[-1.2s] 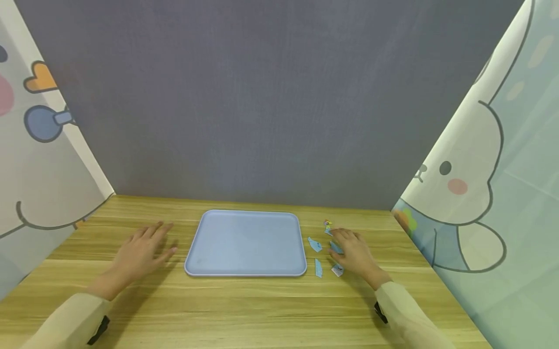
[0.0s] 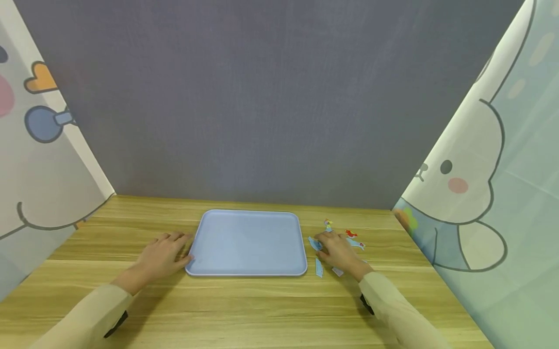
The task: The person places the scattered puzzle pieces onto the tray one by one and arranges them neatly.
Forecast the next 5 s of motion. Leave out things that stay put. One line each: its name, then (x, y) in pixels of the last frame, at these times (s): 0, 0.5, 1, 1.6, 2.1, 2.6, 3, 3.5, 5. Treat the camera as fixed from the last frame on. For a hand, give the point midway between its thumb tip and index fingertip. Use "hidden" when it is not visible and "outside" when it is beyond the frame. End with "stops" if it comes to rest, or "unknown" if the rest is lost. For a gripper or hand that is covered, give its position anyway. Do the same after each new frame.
light blue pointed puzzle piece: (315, 244) (315, 244) (316, 244) (315, 244) (315, 244) (314, 239) (312, 236) (300, 236) (254, 232)
right hand: (316, 250) (314, 250) (315, 250) (314, 251) (314, 251) (315, 246) (310, 242) (299, 241) (250, 237)

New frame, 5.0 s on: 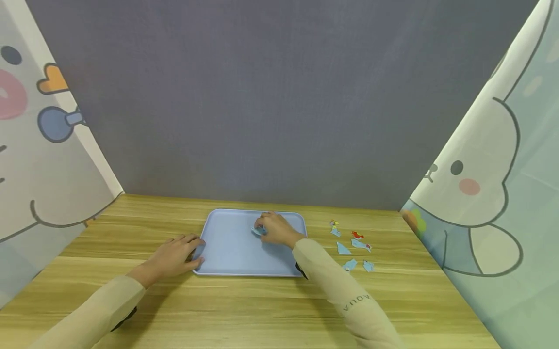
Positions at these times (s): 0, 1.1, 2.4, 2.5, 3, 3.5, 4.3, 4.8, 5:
light blue pointed puzzle piece: (259, 232) (235, 225) (225, 224) stops
right hand: (255, 237) (230, 230) (221, 229) (221, 228) (223, 229) (228, 230) (244, 238) (258, 246) (266, 248)

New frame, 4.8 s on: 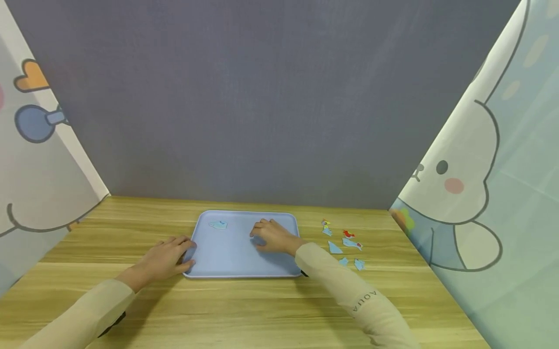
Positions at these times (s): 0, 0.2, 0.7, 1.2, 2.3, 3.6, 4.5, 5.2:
light blue narrow puzzle piece: (316, 269) (316, 269) (316, 269) (316, 269) (316, 269) (316, 268) (316, 266) (314, 256)
right hand: (250, 247) (258, 249) (277, 251) (292, 254) (312, 272) (313, 276) (312, 274) (310, 264)

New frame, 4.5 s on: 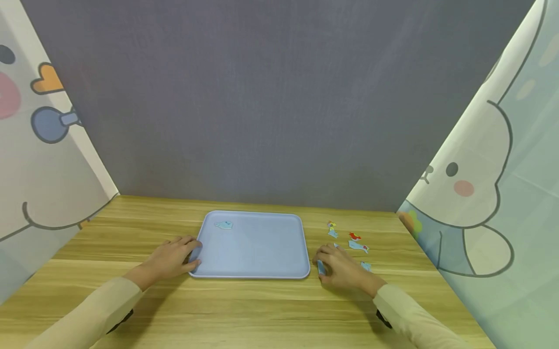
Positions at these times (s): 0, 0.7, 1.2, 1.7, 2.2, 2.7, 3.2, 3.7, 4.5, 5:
light blue narrow puzzle piece: (321, 268) (319, 257) (311, 250) (298, 247) (284, 243) (271, 235) (262, 228) (254, 225) (246, 225) (245, 225)
right hand: (317, 275) (315, 266) (306, 258) (291, 254) (278, 249) (265, 243) (255, 236) (247, 231) (239, 229) (238, 229)

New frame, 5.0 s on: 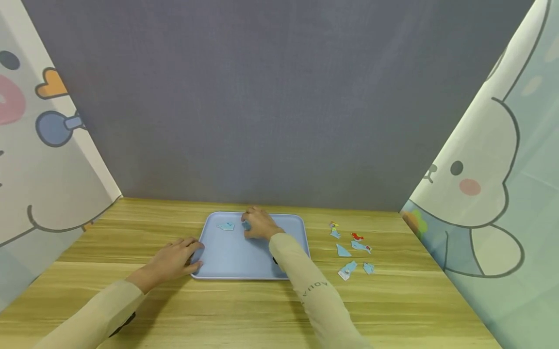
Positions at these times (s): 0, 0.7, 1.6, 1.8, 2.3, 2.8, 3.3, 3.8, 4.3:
right hand: (239, 230) (242, 230) (254, 238) (258, 239) (272, 243) (289, 246) (305, 248) (323, 252) (335, 254)

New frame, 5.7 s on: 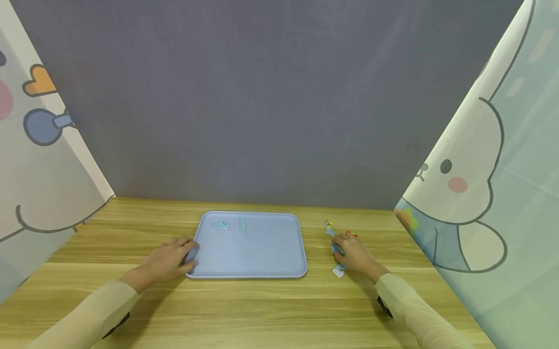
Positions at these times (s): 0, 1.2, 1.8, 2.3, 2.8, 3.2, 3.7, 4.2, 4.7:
light blue triangular puzzle piece: (337, 249) (335, 247) (323, 242) (306, 234) (292, 232) (281, 230) (270, 229) (263, 224) (259, 223)
right hand: (335, 255) (332, 254) (319, 248) (302, 239) (287, 238) (276, 236) (264, 234) (258, 230) (255, 229)

